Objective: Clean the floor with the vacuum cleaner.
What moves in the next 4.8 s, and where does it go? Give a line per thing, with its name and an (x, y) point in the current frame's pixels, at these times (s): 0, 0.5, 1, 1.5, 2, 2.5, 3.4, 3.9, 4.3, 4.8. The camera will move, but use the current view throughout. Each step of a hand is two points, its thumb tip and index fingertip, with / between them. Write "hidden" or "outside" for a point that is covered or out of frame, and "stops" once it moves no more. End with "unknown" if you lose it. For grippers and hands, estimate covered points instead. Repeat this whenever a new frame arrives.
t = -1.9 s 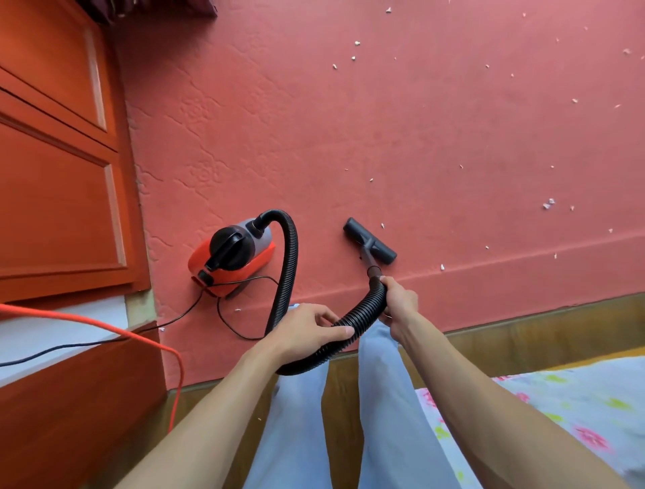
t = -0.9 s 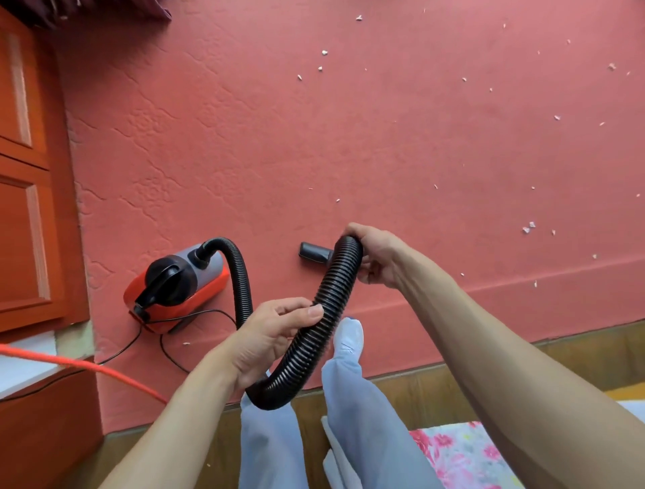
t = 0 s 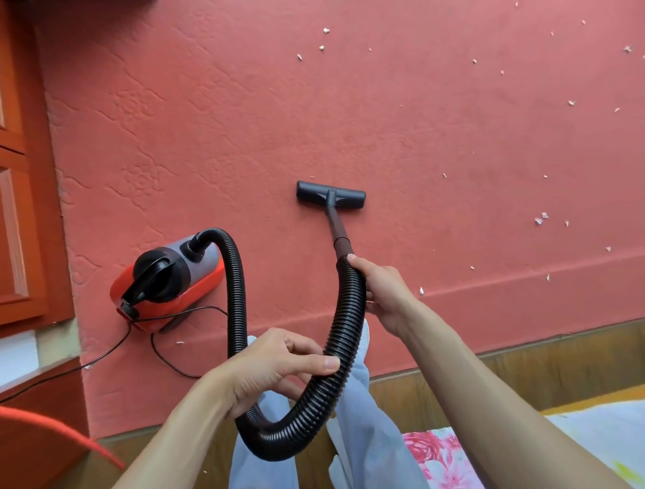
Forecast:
red canister vacuum cleaner with black hose and floor nozzle: (352, 287) (345, 282) (318, 285) (381, 356) (388, 372) (407, 365) (469, 313) (484, 296) (434, 300) (412, 325)
left hand: (343, 364)/(339, 373) (350, 341)/(344, 358) (293, 338)/(292, 361) (323, 424)/(311, 432) (353, 411)/(343, 428) (361, 408)/(355, 412) (458, 348)/(441, 341) (479, 326)/(458, 320) (429, 338)/(406, 340) (385, 368)/(374, 367)
right hand: (346, 259)/(344, 275) (337, 259)/(342, 271) (317, 260)/(317, 269) (382, 324)/(374, 327) (396, 346)/(390, 358) (419, 337)/(401, 342) (475, 291)/(462, 297) (491, 275)/(474, 280) (435, 276)/(427, 285) (419, 302)/(410, 309)

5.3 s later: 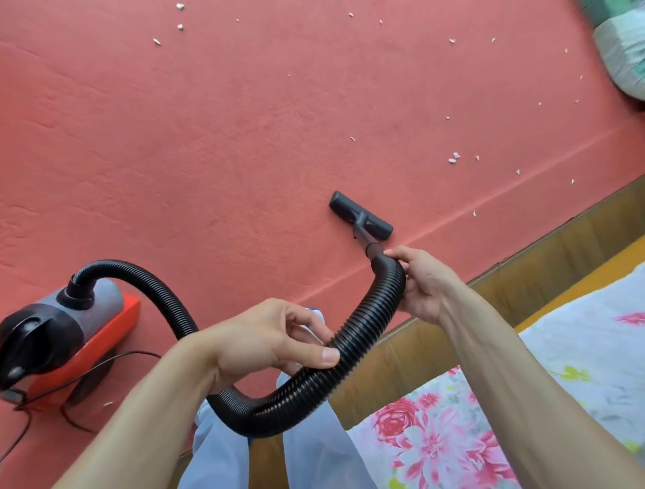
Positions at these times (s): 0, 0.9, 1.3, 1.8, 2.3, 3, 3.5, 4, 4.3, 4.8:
red canister vacuum cleaner with black hose and floor nozzle: (388, 284) (373, 187) (350, 145) (358, 96) outside (290, 7) outside outside outside outside
left hand: (337, 360)/(330, 353) (363, 233)/(344, 248) (335, 173)/(316, 194) (349, 102)/(336, 132) (377, 3)/(344, 40) (289, 6)/(283, 37) outside outside outside/(248, 0) outside
right hand: (381, 256)/(383, 268) (365, 172)/(369, 180) (344, 134)/(342, 153) (357, 87)/(351, 101) (347, 4)/(344, 22) (283, 12)/(278, 29) outside outside outside/(254, 9) outside

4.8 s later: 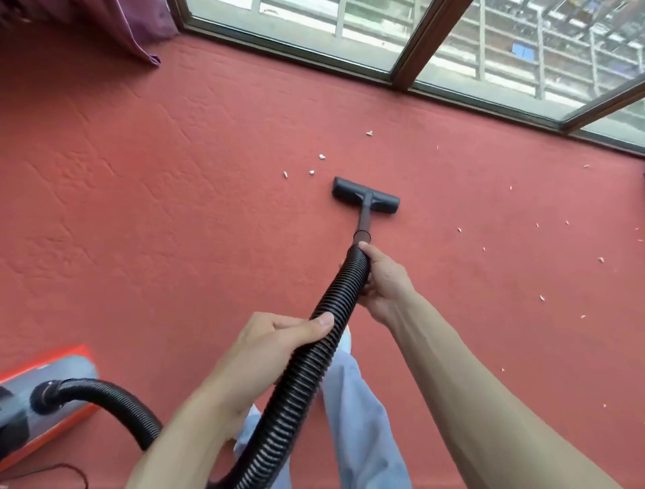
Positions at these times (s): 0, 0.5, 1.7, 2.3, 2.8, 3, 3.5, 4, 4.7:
red canister vacuum cleaner with black hose and floor nozzle: (353, 272) (398, 214) hidden hidden (311, 220) (267, 234) (243, 199) (286, 158) (313, 145)
left hand: (342, 312)/(322, 361) (398, 252)/(384, 277) unknown
right hand: (352, 245)/(349, 257) (393, 192)/(382, 208) outside outside (303, 189)/(301, 198) (274, 218)/(275, 224) (249, 192)/(254, 202) (286, 144)/(291, 155) (313, 143)/(313, 161)

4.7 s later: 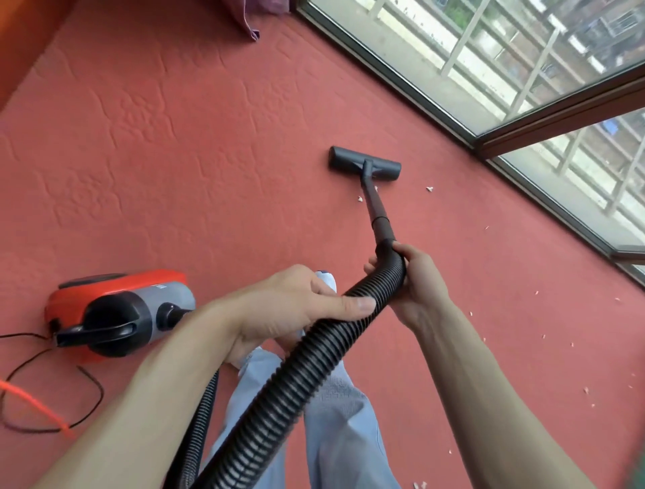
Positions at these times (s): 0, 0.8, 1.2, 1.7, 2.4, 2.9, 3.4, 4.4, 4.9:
red canister vacuum cleaner with black hose and floor nozzle: (388, 274) (360, 328) (357, 280) (407, 330) (464, 264) (465, 318) (482, 311) (528, 295) (559, 359)
left hand: (380, 306)/(343, 339) (318, 350)/(300, 356) (347, 321)/(334, 322) (376, 347)/(369, 329) (466, 293)/(438, 287) (460, 324)/(434, 317) (484, 320)/(467, 317) (532, 327)/(509, 336) (555, 390)/(525, 387)
right hand: (385, 246)/(375, 251) (369, 302)/(356, 305) (360, 249)/(354, 254) (412, 301)/(400, 289) (466, 238)/(450, 241) (461, 302)/(453, 307) (474, 292)/(463, 293) (520, 278)/(505, 277) (553, 335)/(537, 328)

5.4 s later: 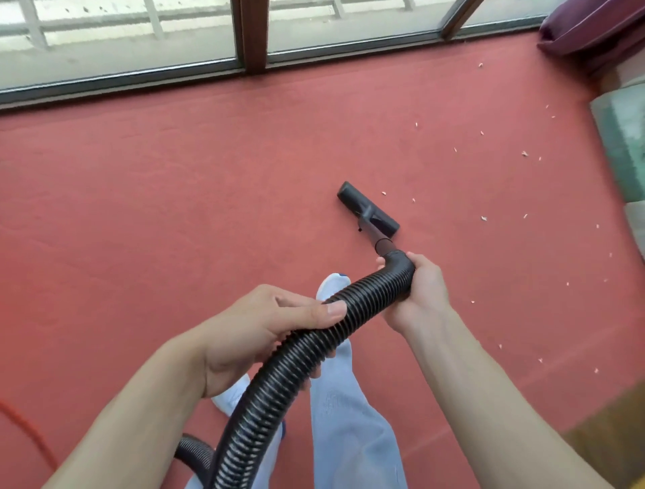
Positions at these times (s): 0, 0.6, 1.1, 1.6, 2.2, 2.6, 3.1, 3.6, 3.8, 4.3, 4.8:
red canister vacuum cleaner with black hose and floor nozzle: (393, 279) (402, 208) (441, 239) (421, 273) (445, 165) (470, 79) (422, 73) (391, 49) (382, 57) (474, 67) (489, 110)
left hand: (351, 313)/(341, 344) (384, 235)/(387, 249) (404, 257)/(409, 261) (375, 289)/(373, 301) (433, 174)/(421, 205) (480, 52)/(455, 102) (435, 35)/(409, 88) outside/(348, 40) outside/(349, 63) (447, 21)/(422, 75) (476, 90)/(460, 126)
right hand: (395, 253)/(382, 254) (402, 191)/(396, 198) (444, 223)/(436, 226) (425, 255)/(414, 261) (443, 161)/(431, 170) (463, 93)/(454, 102) (419, 87)/(415, 93) (394, 77)/(386, 86) (387, 70)/(376, 89) (472, 83)/(456, 87) (488, 115)/(478, 118)

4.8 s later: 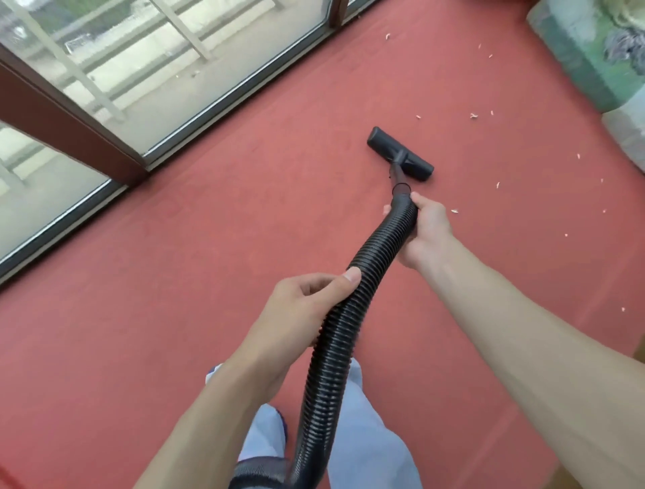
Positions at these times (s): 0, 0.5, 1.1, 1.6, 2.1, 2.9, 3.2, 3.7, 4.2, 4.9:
red canister vacuum cleaner with black hose and floor nozzle: (397, 224) (465, 200) (491, 346) outside hidden hidden hidden hidden hidden outside
left hand: (360, 270)/(363, 301) (460, 254)/(451, 252) (522, 431)/(485, 439) outside unknown
right hand: (404, 193)/(392, 201) (461, 177)/(453, 181) (473, 297)/(464, 298) outside outside unknown

